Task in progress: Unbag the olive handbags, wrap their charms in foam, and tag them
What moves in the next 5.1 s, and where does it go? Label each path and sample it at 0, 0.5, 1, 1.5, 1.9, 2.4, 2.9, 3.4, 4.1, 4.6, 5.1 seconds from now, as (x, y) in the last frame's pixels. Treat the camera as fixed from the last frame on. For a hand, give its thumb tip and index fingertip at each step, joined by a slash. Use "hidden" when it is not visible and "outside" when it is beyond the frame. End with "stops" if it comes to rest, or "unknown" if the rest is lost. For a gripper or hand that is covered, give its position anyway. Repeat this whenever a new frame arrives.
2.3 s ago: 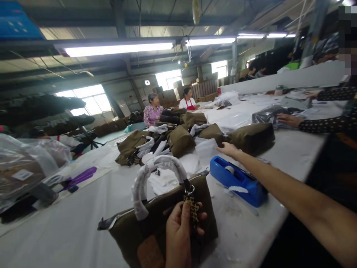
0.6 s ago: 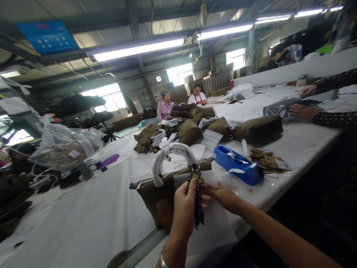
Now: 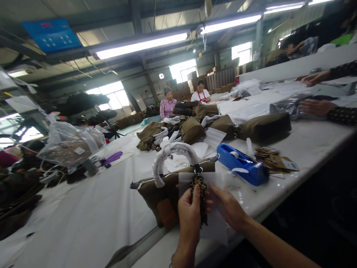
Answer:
white foam sheet: (208, 205) (207, 208) (209, 217) (210, 214) (204, 215) (199, 190) (199, 186) (200, 222) (198, 216) (199, 216) (198, 220)
left hand: (200, 185)/(204, 192) (196, 191)/(199, 198) (201, 189)/(203, 186) (198, 189)/(201, 187) (199, 192)/(199, 185) (193, 196)/(188, 179) (202, 199)/(192, 180) (203, 197)/(203, 193) (201, 194)/(201, 192) stops
right hand: (210, 183)/(204, 188) (201, 182)/(197, 182) (202, 184)/(196, 181) (218, 182)/(209, 187) (202, 193)/(203, 191) (197, 186)/(199, 192) (198, 187)/(200, 194) (201, 186)/(206, 196) (256, 159)/(255, 160) (262, 170)/(265, 172) (257, 176)/(260, 178)

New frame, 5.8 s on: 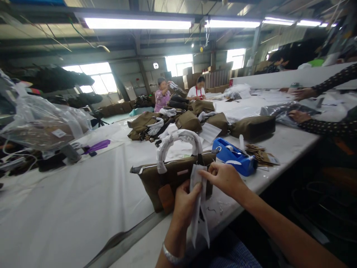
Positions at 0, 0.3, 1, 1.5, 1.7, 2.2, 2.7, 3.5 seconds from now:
white foam sheet: (199, 203) (199, 207) (201, 200) (203, 196) (202, 200) (198, 201) stops
left hand: (203, 183)/(203, 181) (203, 184)/(205, 187) (207, 183)/(206, 182) (208, 182)/(206, 181) (200, 184)/(203, 183) (200, 209)/(197, 207) stops
right hand: (200, 172)/(210, 179) (209, 173)/(213, 185) (202, 214)/(203, 201) (204, 217)/(202, 214) (204, 212)/(202, 213) (237, 162)/(235, 159) (252, 149)/(249, 150) (253, 164)/(255, 170)

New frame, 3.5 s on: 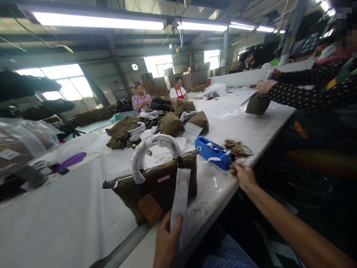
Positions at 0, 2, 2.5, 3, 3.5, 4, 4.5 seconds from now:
olive handbag with wrapped handles: (155, 189) (159, 185) (158, 186) (162, 187) (163, 189) (158, 189) (155, 187)
white foam sheet: (180, 204) (182, 206) (181, 206) (183, 205) (184, 206) (183, 209) (188, 206)
left hand: (181, 213)/(180, 210) (183, 218)/(183, 213) (182, 217)/(183, 212) (183, 219)/(184, 214) (184, 220)/(184, 214) (183, 220)/(187, 216) (194, 218)/(193, 213)

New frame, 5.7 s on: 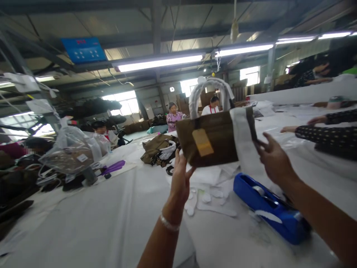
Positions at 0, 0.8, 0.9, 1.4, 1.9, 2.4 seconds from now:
olive handbag with wrapped handles: (216, 138) (232, 136) stops
olive handbag with wrapped handles: (157, 144) (157, 144) (157, 144) (156, 134) (197, 210) outside
left hand: (182, 158)/(177, 151) (189, 191)/(192, 193) (191, 194)/(195, 195) (190, 191)/(193, 191) (162, 214)/(164, 192) outside/(197, 264)
right hand: (256, 136)/(268, 125) (170, 157)/(168, 152) (166, 155)/(166, 150) (157, 123)/(162, 123) (162, 132)/(160, 137) (232, 207)/(229, 192)

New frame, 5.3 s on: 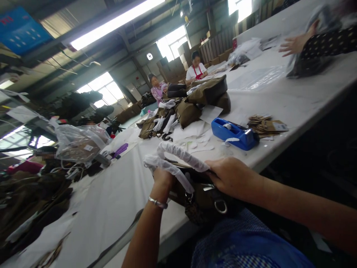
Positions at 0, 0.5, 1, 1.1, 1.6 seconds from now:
right hand: (209, 171)/(208, 174) (205, 171)/(205, 173) (207, 171)/(206, 174) (207, 170)/(205, 173) (196, 175)/(196, 181)

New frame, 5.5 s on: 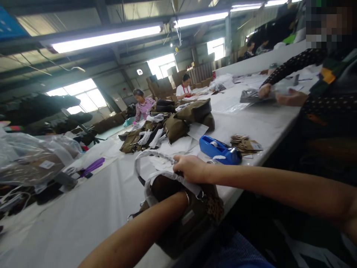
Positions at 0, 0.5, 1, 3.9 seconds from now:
olive handbag with wrapped handles: (181, 212) (186, 195) (192, 188) (190, 183)
large white paper sheet: (86, 217) (86, 217) (86, 217) outside
right hand: (183, 172)/(178, 174) (183, 157)/(177, 159) (185, 155)/(180, 155) (135, 197)/(132, 207)

